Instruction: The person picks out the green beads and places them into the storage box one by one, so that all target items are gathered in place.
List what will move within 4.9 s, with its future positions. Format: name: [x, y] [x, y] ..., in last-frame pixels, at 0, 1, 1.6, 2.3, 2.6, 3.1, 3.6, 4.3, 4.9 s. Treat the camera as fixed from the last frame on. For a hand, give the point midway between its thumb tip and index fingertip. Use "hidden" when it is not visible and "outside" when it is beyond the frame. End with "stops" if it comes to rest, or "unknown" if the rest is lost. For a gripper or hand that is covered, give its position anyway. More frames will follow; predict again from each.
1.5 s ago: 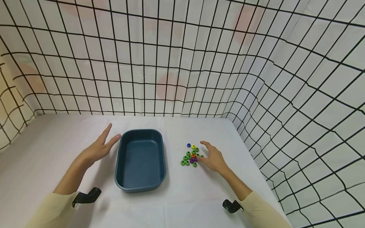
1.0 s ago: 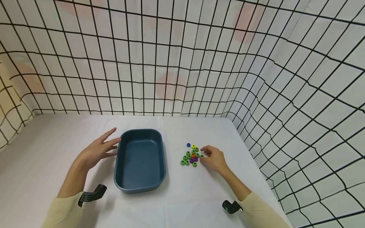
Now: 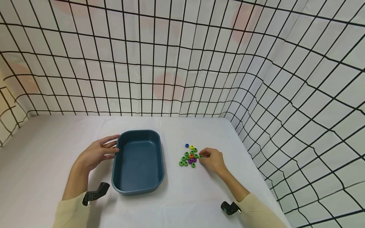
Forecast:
green bead: [201, 156] [201, 155] [193, 143] [170, 132] [160, 133] [149, 138] [149, 140] stops
right hand: [202, 157] [203, 155] [195, 144] [172, 132] [162, 132] [151, 137] [150, 140] stops

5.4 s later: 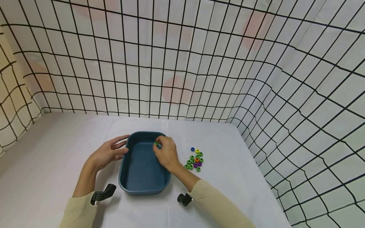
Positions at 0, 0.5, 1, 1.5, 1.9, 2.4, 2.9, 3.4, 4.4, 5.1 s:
green bead: [156, 143] [152, 152] stops
right hand: [157, 143] [157, 143] [157, 143] [165, 141] [179, 142] [191, 147] [197, 159] [200, 164] [200, 169] [199, 164]

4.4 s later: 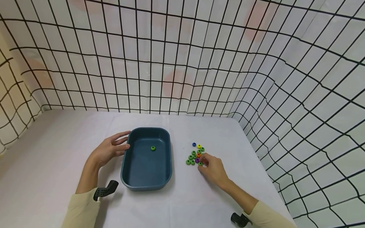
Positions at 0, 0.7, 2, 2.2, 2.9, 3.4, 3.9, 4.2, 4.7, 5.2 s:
green bead: [201, 164] [201, 160] [184, 144] [181, 143] [165, 142] [161, 143] stops
right hand: [201, 165] [201, 160] [185, 143] [182, 142] [166, 142] [163, 143] stops

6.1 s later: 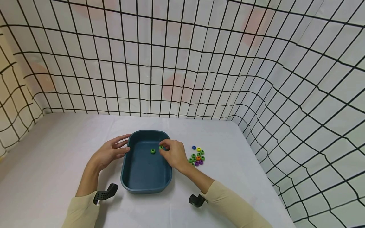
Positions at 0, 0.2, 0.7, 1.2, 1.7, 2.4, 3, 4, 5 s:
green bead: [161, 148] [158, 160] stops
right hand: [162, 147] [162, 147] [162, 147] [164, 146] [179, 146] [201, 153] [206, 157] [205, 159] [205, 155]

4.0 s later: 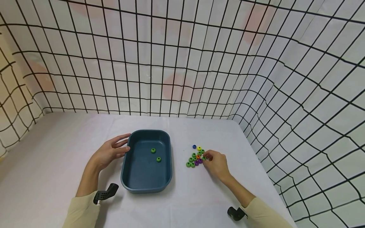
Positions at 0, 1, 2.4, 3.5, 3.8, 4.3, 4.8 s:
green bead: [204, 158] [205, 155] [169, 140] [161, 145] [161, 145] [160, 146] [160, 150]
right hand: [205, 159] [205, 154] [170, 141] [162, 145] stops

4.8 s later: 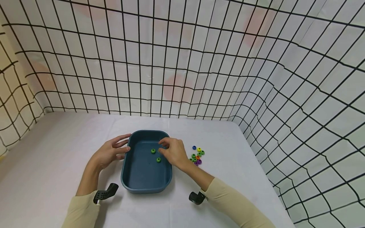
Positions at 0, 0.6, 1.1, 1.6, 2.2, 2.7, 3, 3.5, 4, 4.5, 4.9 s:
right hand: [162, 146] [162, 146] [167, 144] [183, 143] [199, 145] [205, 147] [205, 149] stops

